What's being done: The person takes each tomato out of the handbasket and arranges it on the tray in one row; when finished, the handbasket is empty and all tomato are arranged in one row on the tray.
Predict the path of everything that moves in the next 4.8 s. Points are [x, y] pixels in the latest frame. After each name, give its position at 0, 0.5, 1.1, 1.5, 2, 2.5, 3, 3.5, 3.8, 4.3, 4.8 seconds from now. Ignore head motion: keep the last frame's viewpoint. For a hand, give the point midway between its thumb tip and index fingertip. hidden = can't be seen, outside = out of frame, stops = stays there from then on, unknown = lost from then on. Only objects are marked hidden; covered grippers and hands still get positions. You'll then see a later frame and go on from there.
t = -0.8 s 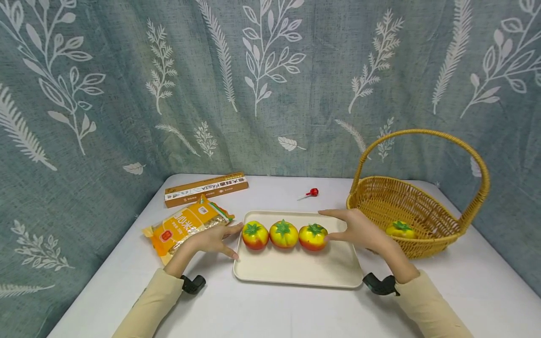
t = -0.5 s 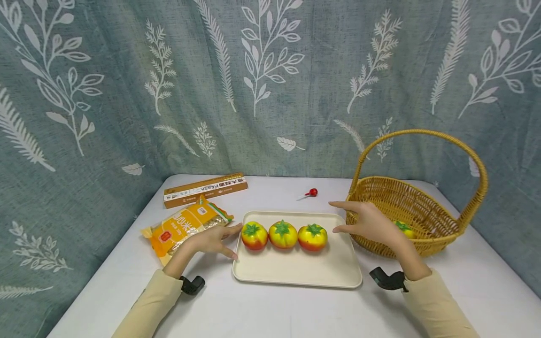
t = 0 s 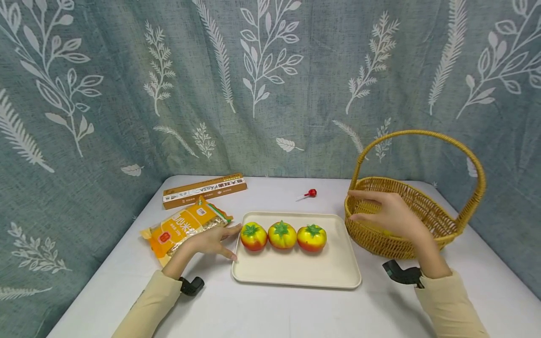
yellow-red tomato: [399, 232] [399, 232] [399, 232] [399, 232] [399, 232] [398, 231] [397, 231] [398, 220] [393, 214] [380, 212] [366, 212]
right hand: [353, 205] [375, 201] [386, 209] [393, 211] [395, 217] [395, 224] [396, 224] [397, 211] [393, 206] [385, 206] [372, 207]

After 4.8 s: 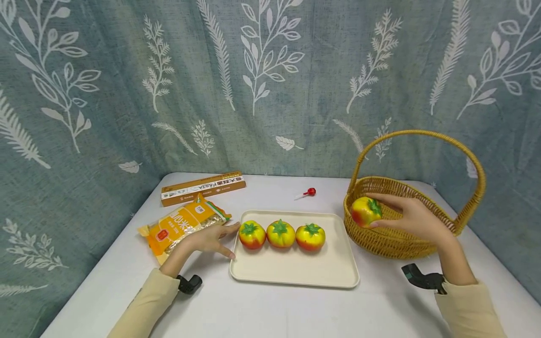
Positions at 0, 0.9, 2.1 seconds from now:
yellow-red tomato: [366, 212] [342, 238] [340, 238]
right hand: [371, 207] [344, 234] [339, 235]

